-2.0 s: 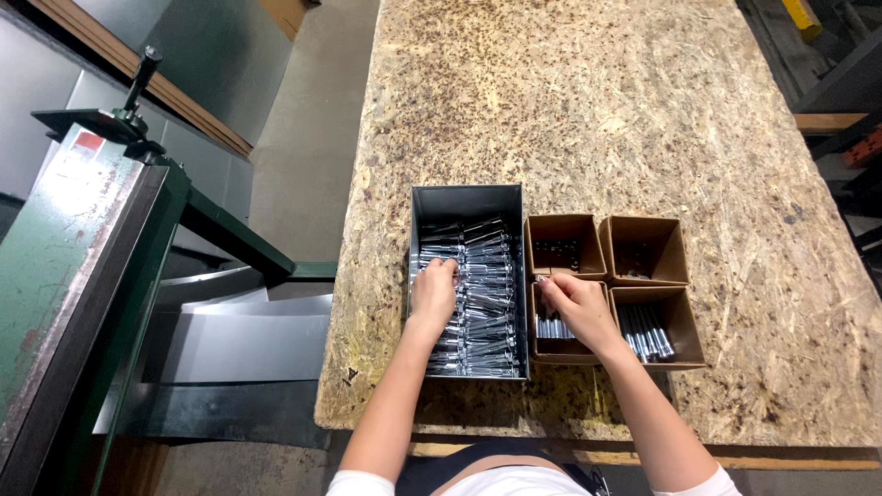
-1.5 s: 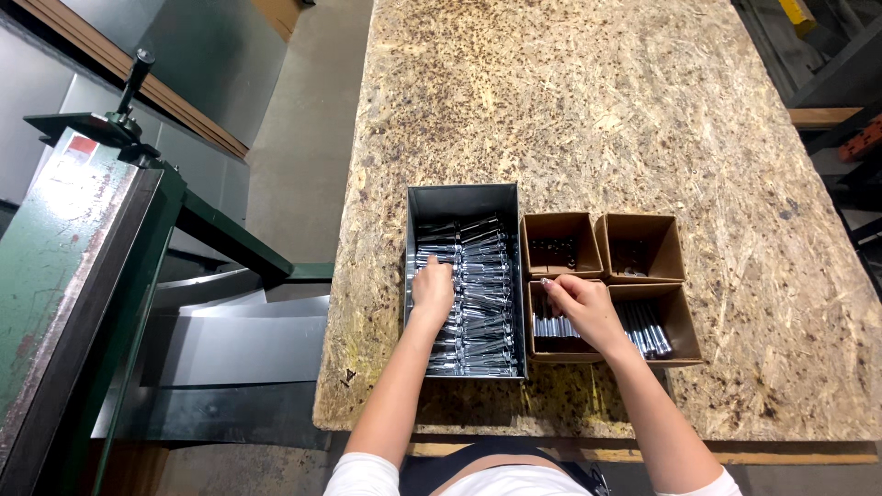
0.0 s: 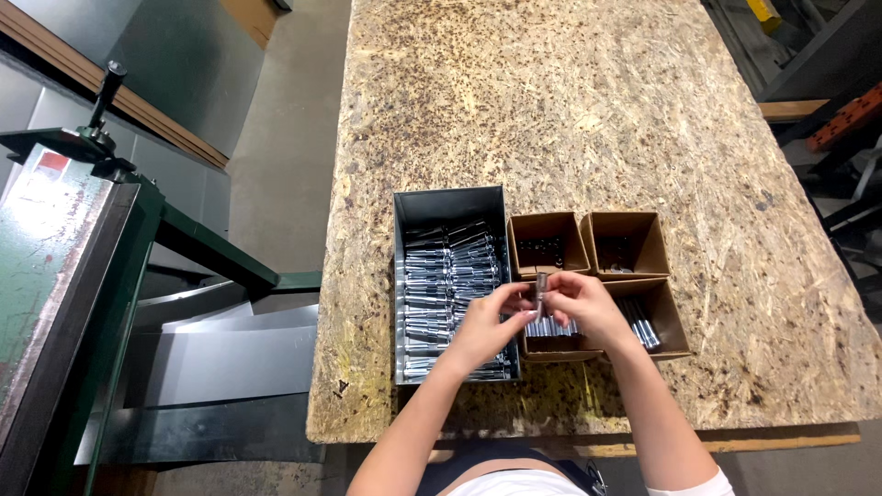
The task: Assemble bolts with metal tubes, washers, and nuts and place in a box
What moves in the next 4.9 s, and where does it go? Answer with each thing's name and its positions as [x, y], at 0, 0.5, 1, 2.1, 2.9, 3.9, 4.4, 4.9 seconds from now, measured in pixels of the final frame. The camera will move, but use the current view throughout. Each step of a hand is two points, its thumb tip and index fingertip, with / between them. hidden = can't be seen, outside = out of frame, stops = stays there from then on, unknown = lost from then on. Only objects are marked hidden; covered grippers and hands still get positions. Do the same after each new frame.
silver metal tube: [540, 293] [496, 291] [480, 290] [472, 264] [502, 293] [452, 278] [464, 276] [476, 284]
steel bolt: hidden hidden hidden [508, 307] [495, 283] [454, 272] [467, 271] [480, 278]
left hand: [534, 318]/[532, 289] [505, 306]/[500, 283] [494, 306]/[488, 288] [494, 280]/[487, 259] [505, 287]/[503, 269] [459, 291]/[458, 269] [465, 293]/[462, 276] [473, 302]/[472, 281]
right hand: [545, 301]/[539, 294] [619, 295]/[620, 291] [612, 333]/[622, 324] [524, 328]/[521, 322] [509, 333]/[506, 297] [590, 224]/[597, 233] [594, 274]/[600, 262] [600, 250]/[600, 252]

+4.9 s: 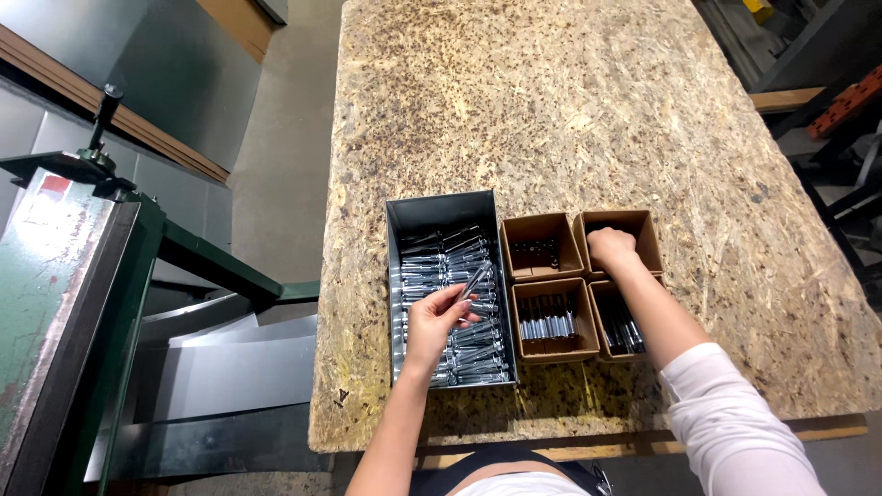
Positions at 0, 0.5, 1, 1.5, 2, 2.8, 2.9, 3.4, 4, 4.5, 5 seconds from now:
silver metal tube: [470, 285] [469, 288] [487, 285] [490, 274] [469, 277] [463, 280] [464, 280] [467, 280] [485, 288] stops
steel bolt: [474, 280] [473, 284] [493, 280] [494, 269] [473, 272] [467, 276] [468, 276] [471, 275] [490, 285] stops
flat metal washer: hidden hidden [593, 228] [508, 252] [484, 257] [479, 263] [480, 263] [481, 263] [505, 277] [509, 282] [509, 284]
small hex nut: hidden hidden hidden hidden hidden hidden hidden [516, 245] [512, 271] [516, 277] [516, 281]
left hand: [468, 303]/[466, 283] [467, 304]/[466, 285] [484, 300]/[484, 283] [483, 292]/[484, 272] [463, 295]/[463, 274] [456, 299]/[456, 278] [456, 299]/[456, 278] [457, 297]/[459, 277] [473, 304]/[478, 285] stops
right hand: [596, 247]/[597, 248] [603, 250]/[608, 248] [594, 226]/[595, 221] [512, 256]/[505, 238] [525, 238]/[523, 232] [522, 263]/[527, 251] [521, 263]/[526, 250] [519, 247]/[525, 240] [510, 279]/[507, 261] [516, 290]/[515, 267] [516, 281]/[517, 284]

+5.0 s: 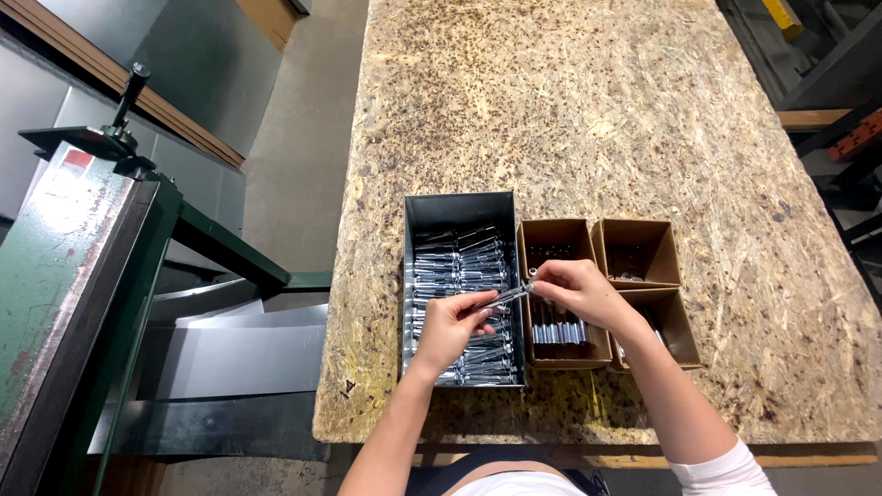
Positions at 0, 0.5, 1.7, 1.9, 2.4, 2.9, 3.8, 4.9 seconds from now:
left hand: [487, 312]/[497, 292] [494, 314]/[505, 293] [495, 308]/[503, 288] [491, 306]/[498, 287] [491, 308]/[500, 290] [497, 304]/[510, 294] [442, 291]/[450, 282] [468, 307]/[465, 309]
right hand: [532, 287]/[533, 290] [537, 271]/[536, 287] [543, 265]/[548, 293] [538, 283]/[528, 273] [532, 279]/[539, 300] [538, 273]/[547, 300] [559, 282]/[556, 301] [638, 293]/[637, 297]

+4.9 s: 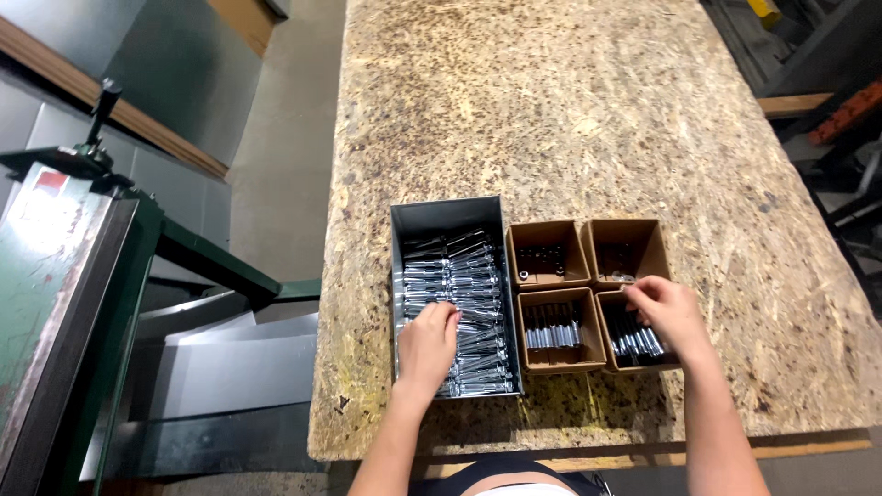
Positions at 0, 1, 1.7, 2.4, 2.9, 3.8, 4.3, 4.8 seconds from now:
steel bolt: hidden hidden [722, 295] [665, 301] [575, 316] [531, 306] [525, 315] [512, 295]
silver metal tube: hidden hidden hidden [575, 299] [533, 307] [538, 314] [529, 325] [515, 302]
left hand: [459, 315]/[456, 317] [509, 327]/[507, 329] [566, 324]/[570, 325] [564, 310]/[563, 306] [527, 305]/[533, 304] [530, 298]/[539, 303] [524, 305]/[533, 311] [515, 300]/[529, 302]
right hand: [629, 293]/[628, 296] [622, 330]/[638, 334] [722, 303]/[712, 294] [669, 309]/[665, 302] [589, 327]/[583, 312] [544, 337]/[545, 291] [534, 360]/[528, 302] [549, 296]/[545, 283]

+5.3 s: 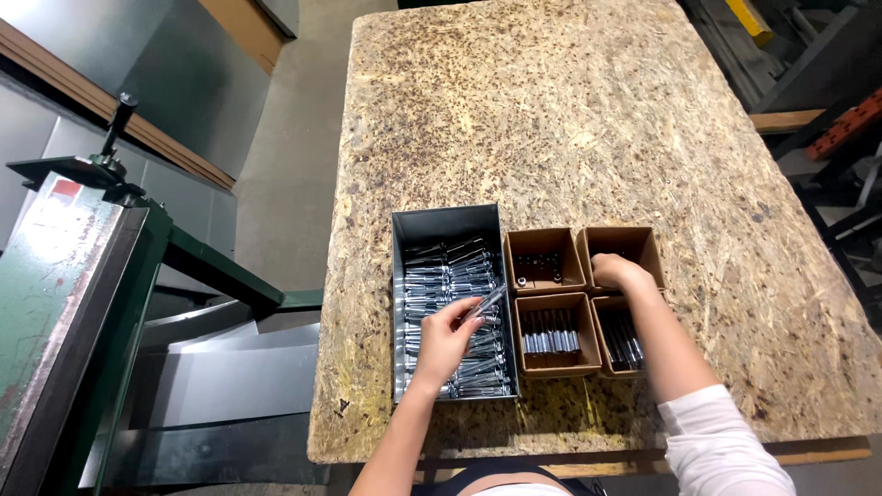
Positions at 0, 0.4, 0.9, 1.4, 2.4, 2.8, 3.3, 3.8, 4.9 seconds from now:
steel bolt: [485, 303] [493, 306] [497, 311] [499, 312] [499, 304] [506, 300] [503, 306] [490, 297] [494, 294]
silver metal tube: [481, 307] [487, 311] [491, 313] [493, 315] [494, 308] [502, 305] [498, 310] [486, 300] [491, 297]
flat metal washer: hidden hidden hidden hidden [565, 262] [524, 287] [513, 296] [503, 287] [510, 285]
left hand: [480, 322]/[480, 302] [484, 324]/[486, 308] [488, 327]/[491, 312] [490, 329]/[493, 313] [490, 322]/[493, 305] [496, 319]/[499, 302] [494, 321]/[497, 307] [478, 315]/[480, 300] [480, 309]/[484, 296]
right hand: [592, 284]/[590, 279] [593, 261]/[597, 263] [608, 259]/[611, 260] [604, 266]/[609, 264] [569, 264]/[557, 254] [532, 290]/[521, 270] [511, 320]/[508, 278] [515, 279]/[515, 259] [527, 279]/[524, 262]

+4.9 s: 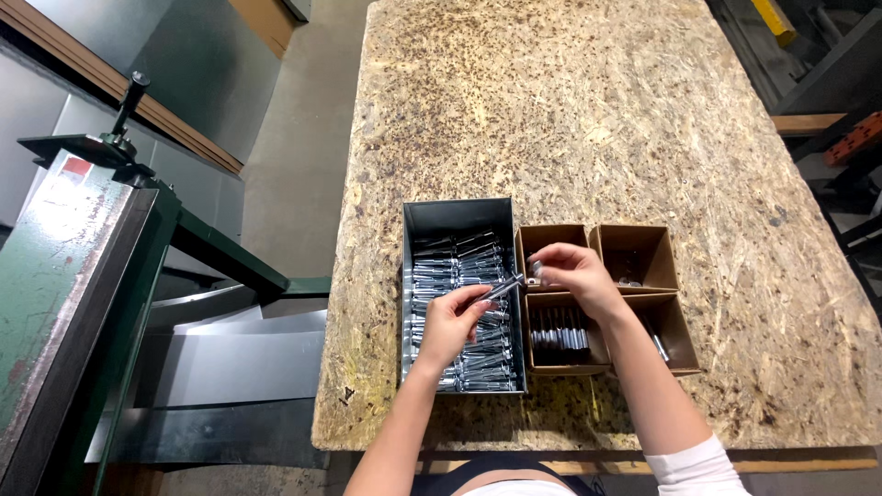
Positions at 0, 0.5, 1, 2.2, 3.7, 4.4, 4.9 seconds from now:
small hex nut: [537, 267] [528, 285] [529, 280] [534, 290] hidden hidden hidden
left hand: [487, 303]/[492, 289] [493, 312]/[500, 297] [488, 305]/[495, 290] [492, 310]/[501, 300] [438, 316]/[444, 313] [436, 321]/[442, 320] [436, 324]/[442, 318]
right hand: [536, 274]/[534, 257] [525, 286]/[526, 288] [533, 284]/[529, 283] [533, 279]/[541, 303] [562, 302]/[558, 319] [583, 304]/[578, 321] [628, 297]/[626, 298]

